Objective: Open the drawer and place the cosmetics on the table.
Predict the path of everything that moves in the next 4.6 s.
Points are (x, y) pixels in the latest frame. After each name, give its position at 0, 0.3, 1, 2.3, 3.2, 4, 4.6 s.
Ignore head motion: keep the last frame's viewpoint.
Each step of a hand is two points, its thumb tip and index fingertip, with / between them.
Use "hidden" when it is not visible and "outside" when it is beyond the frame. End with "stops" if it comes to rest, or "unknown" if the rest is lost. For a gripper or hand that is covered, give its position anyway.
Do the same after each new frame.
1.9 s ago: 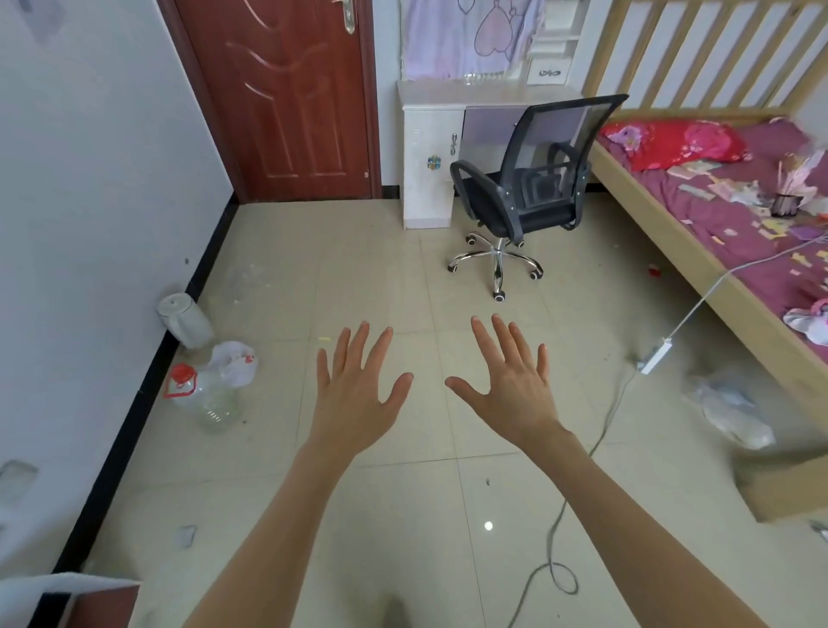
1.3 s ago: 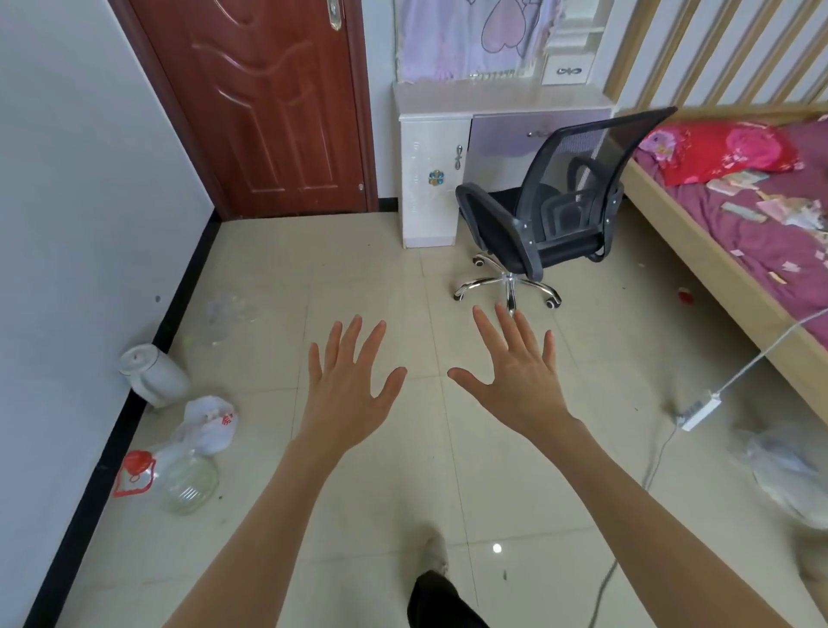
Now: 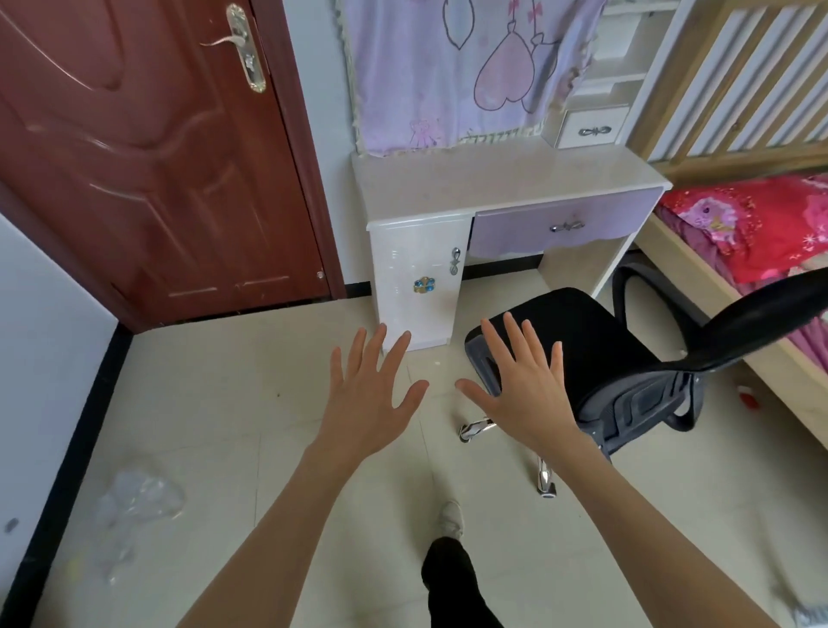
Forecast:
lilac-fronted desk drawer: (564, 223) (564, 223) (564, 223) (575, 210) (567, 230) (565, 236) (565, 239)
left hand: (420, 379)/(402, 327) (438, 272)/(423, 234) (450, 182)/(448, 161) (511, 203)/(515, 199) stops
right hand: (457, 374)/(487, 311) (466, 270)/(493, 225) (473, 183)/(496, 160) (566, 215)/(555, 221) (588, 222)/(569, 242) (563, 237)/(566, 241) (567, 247)/(569, 244)

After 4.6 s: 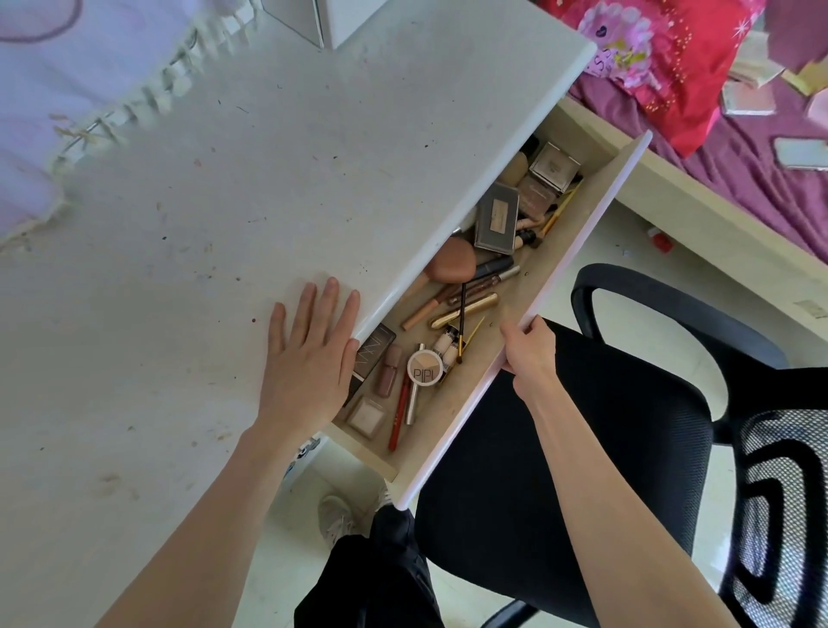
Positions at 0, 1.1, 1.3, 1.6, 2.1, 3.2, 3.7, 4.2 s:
rounded pink compact: (452, 260) (452, 260) (452, 260) (452, 260) (463, 265) (95, 353) outside outside
grey rectangular palette: (498, 216) (498, 216) (498, 216) (514, 218) (513, 217) (157, 281) outside (4, 316)
left hand: (350, 337)/(346, 293) (397, 378)/(406, 328) (434, 369)/(442, 323) (452, 307)/(464, 256) (480, 286)/(469, 258) (124, 384)/(81, 330) outside outside
right hand: (503, 327)/(510, 332) (550, 296)/(550, 286) (525, 243)/(538, 233) (501, 251)/(531, 243) (512, 238)/(532, 233) (211, 278)/(218, 265) (7, 319)/(18, 291) (9, 337)/(23, 285)

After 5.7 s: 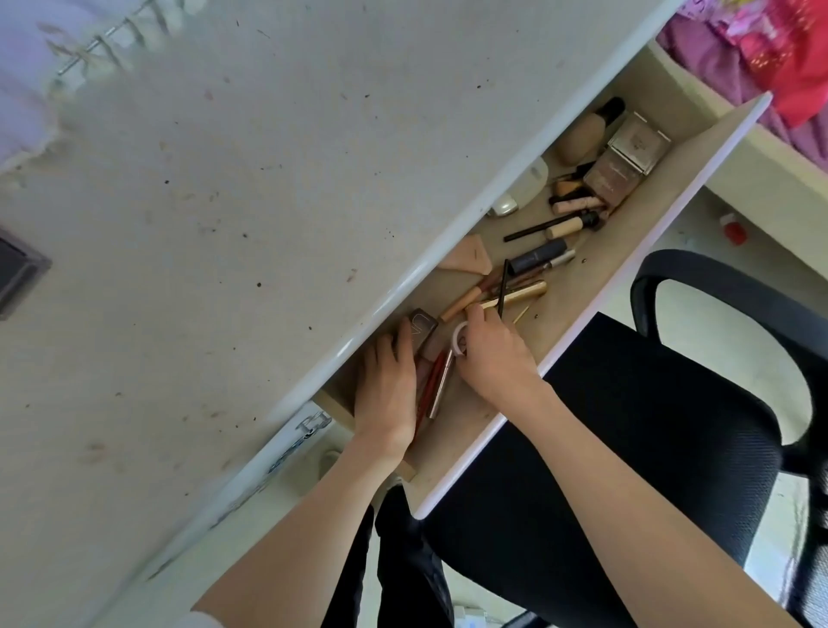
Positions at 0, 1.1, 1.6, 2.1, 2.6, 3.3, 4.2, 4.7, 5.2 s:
foundation bottle with black cap: (419, 329) (102, 299) outside (25, 61) (36, 53) (36, 74) stops
small round concealer pot: (461, 339) (215, 291) (69, 313) stops
red pencil and pink lip gloss: (430, 386) (430, 386) (430, 386) (430, 386) (430, 386) (430, 386) (436, 367) (435, 366) (424, 373)
thin black brush and small black-capped tube: (502, 291) (502, 291) hidden hidden hidden hidden (485, 287) (484, 287) (511, 280)
left hand: (410, 365)/(400, 322) (74, 336)/outside outside outside outside (297, 327)/(292, 266) (438, 372)/(415, 358) (432, 371)/(421, 368) (443, 361)/(436, 366)
right hand: (462, 347)/(467, 313) (212, 309)/(236, 238) (73, 297)/(111, 234) (139, 243)/(165, 176) (137, 241)/(161, 175) (407, 331)/(420, 274) (474, 331)/(490, 316) (462, 324)/(494, 308) (476, 313)/(501, 294)

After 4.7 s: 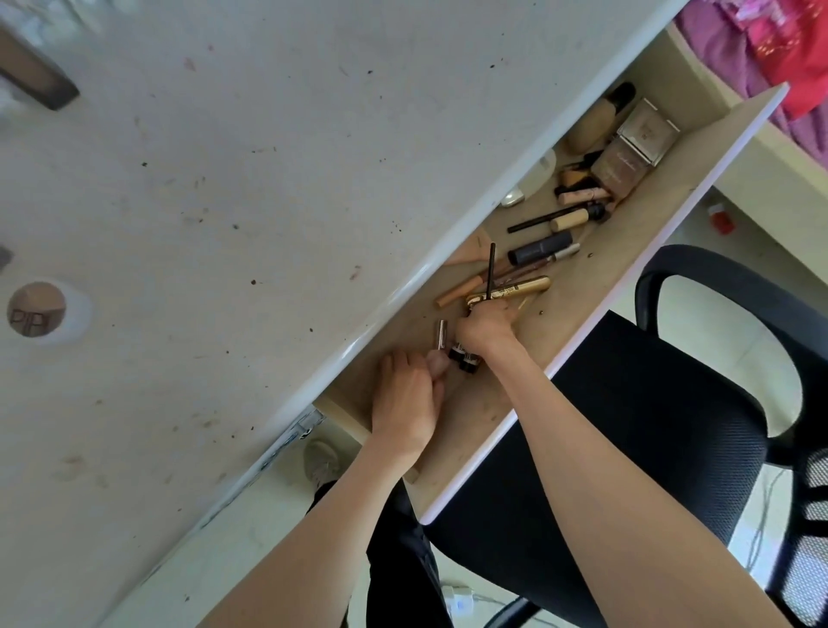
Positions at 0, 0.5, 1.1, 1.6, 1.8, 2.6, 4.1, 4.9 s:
red pencil and pink lip gloss: (436, 363) (432, 375) (278, 220) (359, 43) outside outside outside outside
thin black brush and small black-capped tube: (489, 282) (524, 277) (373, 154) (462, 22) outside outside outside outside
silver pen and small black-capped tube: (453, 350) (453, 350) (453, 350) (453, 350) (453, 350) (453, 350) (453, 350) (478, 357)
gold tube and thin gold brush: (514, 290) (514, 290) (514, 290) (514, 290) (514, 290) (514, 290) (514, 290) (500, 338)
left hand: (434, 368)/(422, 365) (452, 364)/(444, 368) (291, 239)/(285, 212) (350, 55)/(349, 41) outside outside (452, 380)/(464, 356) (481, 359)/(457, 345)
right hand: (464, 320)/(496, 303) (484, 312)/(508, 291) (384, 192)/(379, 173) (448, 33)/(454, 47) outside/(441, 3) outside (513, 340)/(500, 318) (501, 316)/(491, 299)

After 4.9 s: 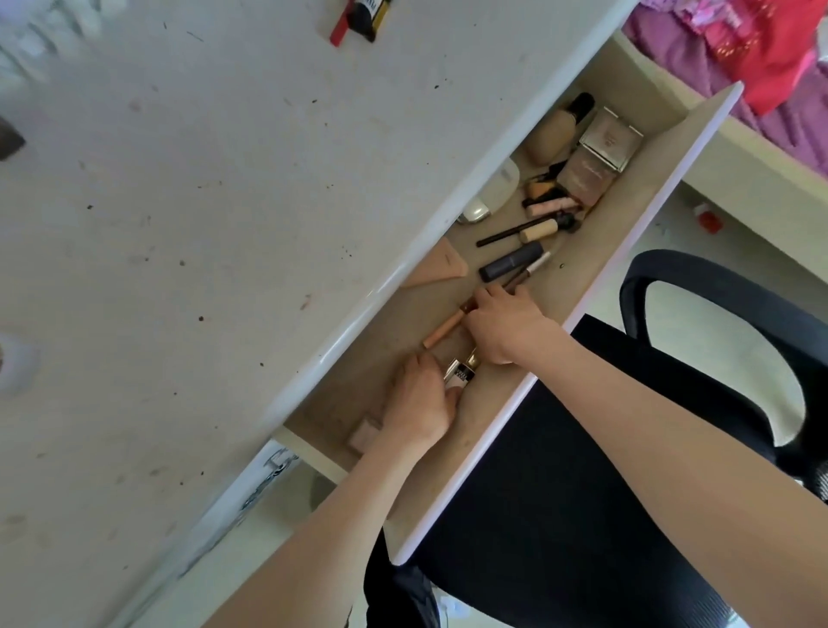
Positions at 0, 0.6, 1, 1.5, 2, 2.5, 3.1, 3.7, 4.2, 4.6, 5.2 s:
silver pen and small black-capped tube: (455, 377) (433, 383) (429, 356) (305, 302) (354, 117) outside (416, 5) outside (415, 3) stops
gold tube and thin gold brush: (476, 356) (481, 359) (462, 345) (453, 297) (444, 123) (455, 37) (445, 18) stops
left hand: (457, 379)/(433, 366) (437, 386)/(435, 387) (426, 355)/(428, 356) (306, 257)/(327, 265) (363, 100)/(366, 108) outside outside outside (420, 36)/outside (400, 190)/(408, 139) (424, 393)/(444, 353)
right hand: (475, 333)/(465, 316) (474, 363)/(467, 341) (476, 346)/(470, 337) (428, 276)/(420, 273) (428, 104)/(422, 95) (454, 21)/(452, 9) (465, 12)/(448, 3) (461, 25)/(446, 11) (460, 77)/(471, 23) (462, 193)/(481, 137) (506, 336)/(490, 321)

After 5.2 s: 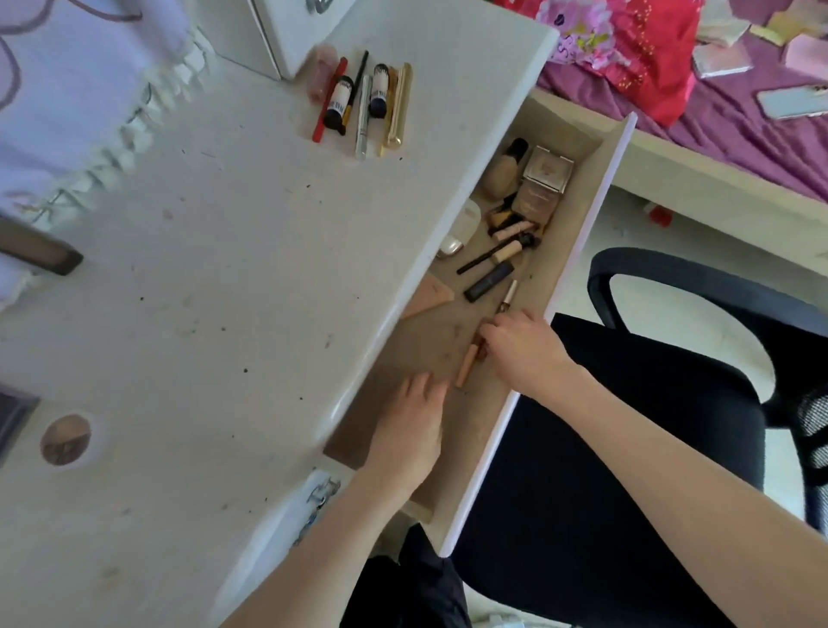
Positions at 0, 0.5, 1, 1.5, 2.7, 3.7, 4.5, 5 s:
peach and brown makeup pens: (479, 344) (476, 349) (480, 353) (456, 344) (418, 110) (409, 125) stops
small clear square case: hidden hidden hidden (385, 365) (310, 196) (155, 198) (148, 184) outside
left hand: (438, 404)/(448, 367) (390, 447)/(410, 429) (400, 444)/(414, 435) (391, 349)/(397, 338) (306, 196)/(305, 180) (143, 190)/(132, 180) (156, 181)/(138, 178) outside
right hand: (496, 343)/(481, 333) (475, 339)/(469, 336) (480, 356)/(483, 352) (459, 349)/(455, 360) (431, 110)/(423, 126) (325, 187)/(335, 151) (269, 236)/(276, 193) (245, 299)/(254, 250)

